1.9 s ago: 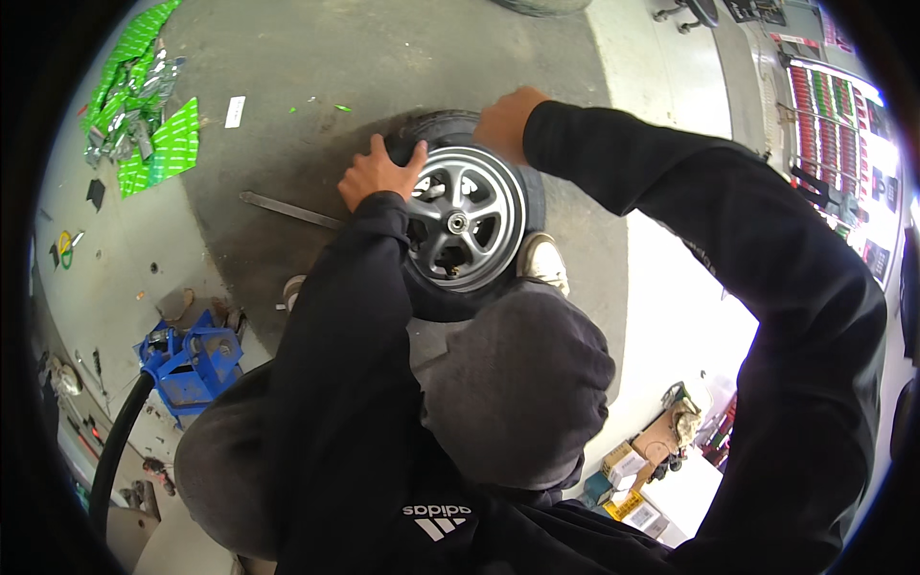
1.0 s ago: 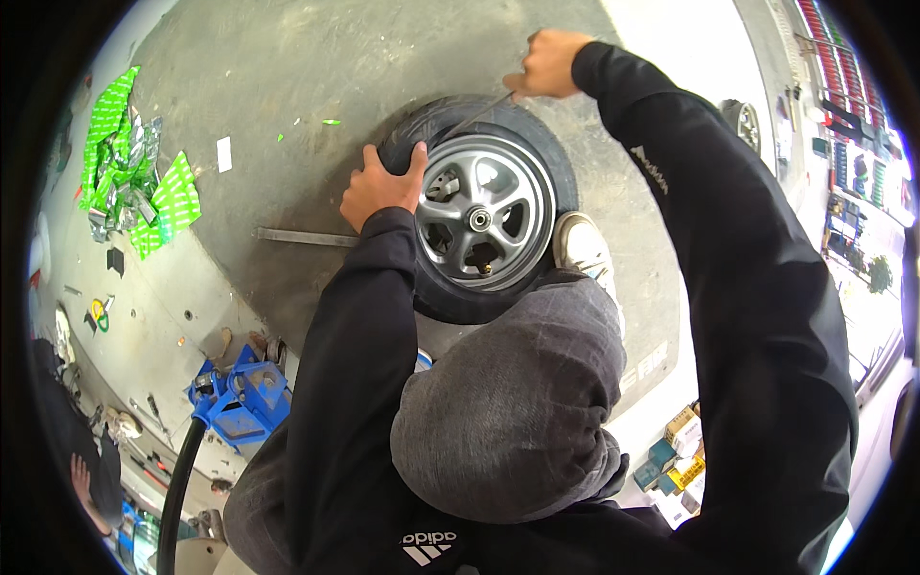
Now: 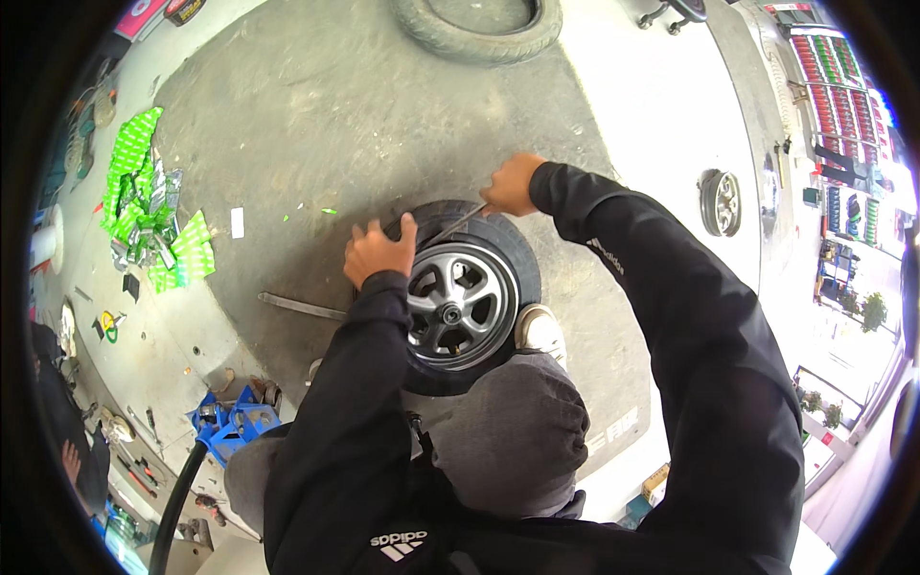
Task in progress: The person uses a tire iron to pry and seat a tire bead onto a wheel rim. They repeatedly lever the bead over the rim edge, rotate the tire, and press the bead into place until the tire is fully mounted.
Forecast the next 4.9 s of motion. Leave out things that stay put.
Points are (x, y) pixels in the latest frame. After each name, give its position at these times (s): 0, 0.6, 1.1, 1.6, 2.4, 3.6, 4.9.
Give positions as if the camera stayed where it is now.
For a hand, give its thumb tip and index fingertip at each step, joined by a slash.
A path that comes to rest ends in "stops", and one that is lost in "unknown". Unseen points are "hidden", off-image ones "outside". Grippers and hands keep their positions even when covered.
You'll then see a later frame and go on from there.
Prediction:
flat steel tire iron: (474, 213) hidden hidden (429, 318) (455, 301) (445, 331) (388, 278)
black tire on silver wheel rim: (450, 309) (448, 307) (457, 303) (453, 300) (449, 303) (447, 305) (462, 286)
left hand: (405, 217)/(377, 228) (411, 201)/(397, 213) (434, 198)/(413, 209) (438, 195)/(407, 209) (361, 284)/(347, 272) (374, 294)/(350, 283) (373, 284)/(348, 271)
right hand: (485, 214)/(501, 197) (449, 232)/(463, 220) (429, 302)/(433, 301) (418, 340)/(428, 341) (465, 305)/(471, 304) (460, 346)/(449, 352) (379, 238)/(379, 242)

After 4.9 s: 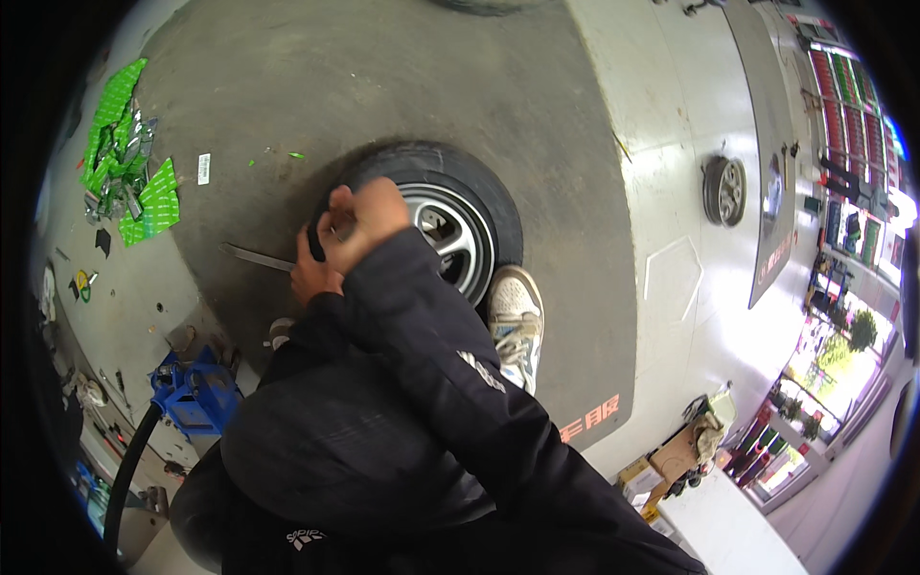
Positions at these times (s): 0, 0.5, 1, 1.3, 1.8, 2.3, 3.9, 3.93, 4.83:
flat steel tire iron: (342, 230) (358, 204) (359, 200) (354, 207) (383, 220) (413, 227) (362, 192) (364, 190) (348, 196)
black tire on silver wheel rim: (428, 244) (393, 251) (404, 255) (409, 257) (406, 253) (406, 254) (422, 248) (423, 252) (417, 258)
left hand: (332, 239)/(307, 226) (310, 251)/(291, 231) (302, 197)/(316, 175) (330, 229)/(317, 193) (350, 217)/(299, 224) (360, 214)/(314, 218) (359, 241)/(325, 239) (357, 244)/(323, 241) (321, 251)/(297, 246)
right hand: (333, 186)/(335, 191) (338, 314)/(328, 313) (343, 313)/(326, 318) (329, 266)/(317, 275) (381, 248)/(385, 264) (422, 265)/(432, 258) (341, 182)/(359, 190) (339, 181)/(356, 188) (318, 184)/(334, 186)

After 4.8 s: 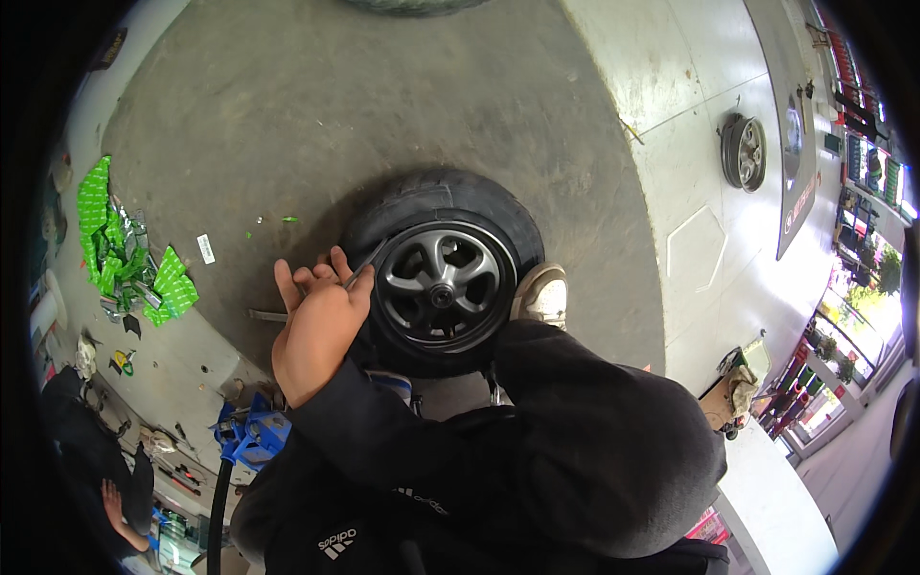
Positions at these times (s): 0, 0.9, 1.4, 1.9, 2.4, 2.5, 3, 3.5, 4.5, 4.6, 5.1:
flat steel tire iron: (359, 269) hidden hidden (447, 285) (413, 285) (418, 258) (437, 160) (484, 125) (471, 161) (468, 160) (440, 140)
black tire on silver wheel rim: (441, 287) (413, 255) (443, 253) (438, 282) (447, 273) (443, 278) (441, 289) stops
left hand: (347, 302)/(322, 295) (321, 231)/(304, 221) (376, 227)/(345, 206) (377, 236)/(336, 222) (375, 237)/(338, 222) (372, 235)/(340, 220) (387, 234)/(349, 221) (385, 232)/(350, 223) (385, 226)/(349, 221) (384, 208)/(349, 211) (383, 197)/(356, 212)
right hand: (326, 272)/(343, 255) (351, 238)/(348, 229) (434, 277)/(427, 273) (462, 311)/(464, 305) (402, 283)/(407, 295) (357, 247)/(358, 258) (426, 94)/(432, 106) (507, 108)/(470, 111) (503, 103)/(507, 110) (503, 105)/(510, 109) (452, 86)/(463, 99)

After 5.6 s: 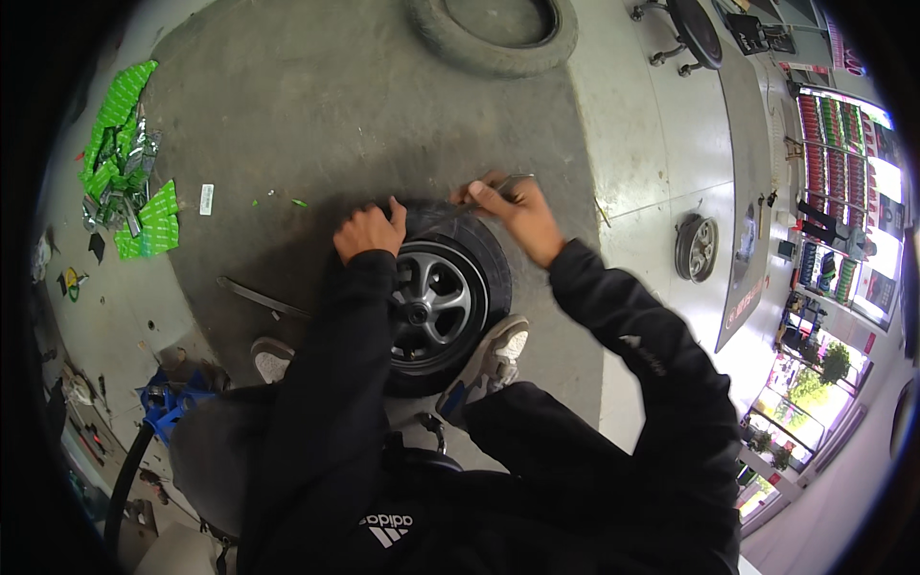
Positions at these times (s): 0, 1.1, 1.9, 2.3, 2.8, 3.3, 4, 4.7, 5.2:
flat steel tire iron: (482, 191) hidden (434, 293) (427, 294) (394, 295) (406, 338) (374, 314) (342, 258) (325, 263)
black tire on silver wheel rim: (418, 308) (441, 315) (417, 303) (416, 305) (416, 299) (422, 306) (422, 303) (423, 310) (418, 303)
left hand: (388, 200)/(368, 221) (398, 203)/(381, 221) (382, 193)/(366, 211) (366, 192)/(361, 198) (359, 191)/(361, 190) (383, 206)/(379, 198) (366, 219)/(376, 203) (356, 192)/(370, 195) (321, 290)/(308, 282)
right hand: (476, 178)/(464, 189) (415, 271)/(421, 265) (444, 301)/(450, 302) (439, 300)/(441, 306) (399, 300)/(399, 310) (418, 330)/(408, 319) (371, 307)/(366, 291) (310, 239)/(313, 250) (276, 267)/(337, 268)

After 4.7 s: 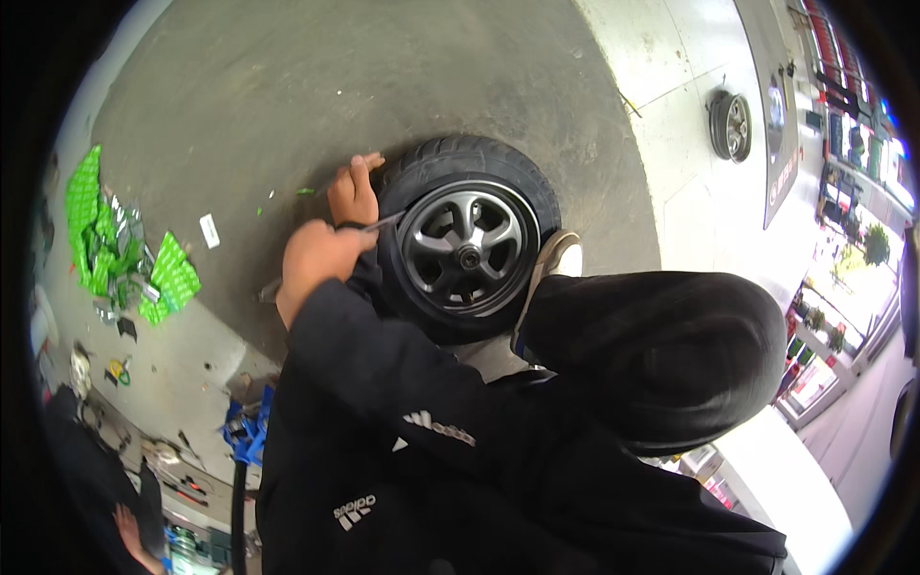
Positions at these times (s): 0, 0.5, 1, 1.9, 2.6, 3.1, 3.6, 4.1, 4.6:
flat steel tire iron: (365, 229) (349, 243) (384, 273) (465, 257) (452, 252) (419, 289) (352, 239) (346, 248) (342, 250)
black tire on silver wheel rim: (467, 252) (459, 245) (448, 243) (459, 247) stops
left hand: (355, 157)/(371, 153) (355, 268)/(339, 263) (356, 289)/(360, 276) (366, 269)/(343, 258) (367, 270)/(346, 259) (385, 268)/(349, 262) (380, 265)/(348, 257) (368, 271)/(349, 258) (360, 271)/(343, 256)
right hand: (324, 224)/(332, 231) (300, 269)/(364, 243) (362, 316)/(394, 268) (480, 273)/(477, 283) (461, 263)/(464, 272) (415, 297)/(413, 289) (320, 248)/(321, 236) (295, 273)/(355, 246) (286, 278)/(352, 250)

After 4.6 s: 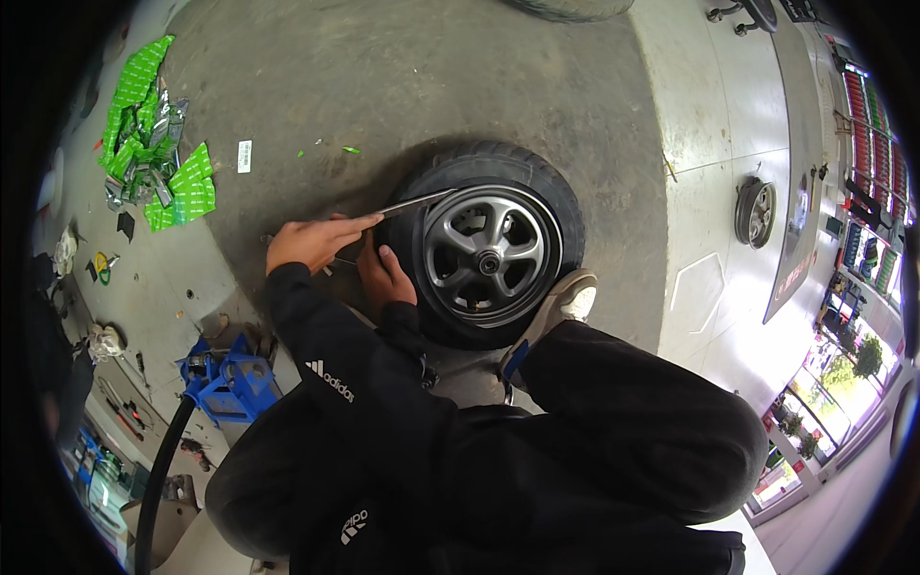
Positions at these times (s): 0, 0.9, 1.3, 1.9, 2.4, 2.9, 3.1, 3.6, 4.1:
flat steel tire iron: (377, 216) (365, 213) (370, 214) (384, 203) (392, 196) (404, 196) (379, 216) (445, 150) (472, 220)
left hand: (384, 246)/(371, 228) (388, 239)/(372, 230) (403, 243)/(371, 228) (424, 235)/(384, 215) (426, 236)/(386, 207) (424, 221)/(393, 203) (412, 226)/(381, 210) (432, 216)/(391, 202) (460, 149)/(448, 166)
right hand: (313, 223)/(387, 219) (302, 181)/(380, 195) (305, 192)/(381, 204) (317, 192)/(396, 205) (323, 172)/(403, 188) (336, 193)/(406, 206) (333, 217)/(362, 209) (429, 154)/(420, 155) (444, 214)/(447, 213)

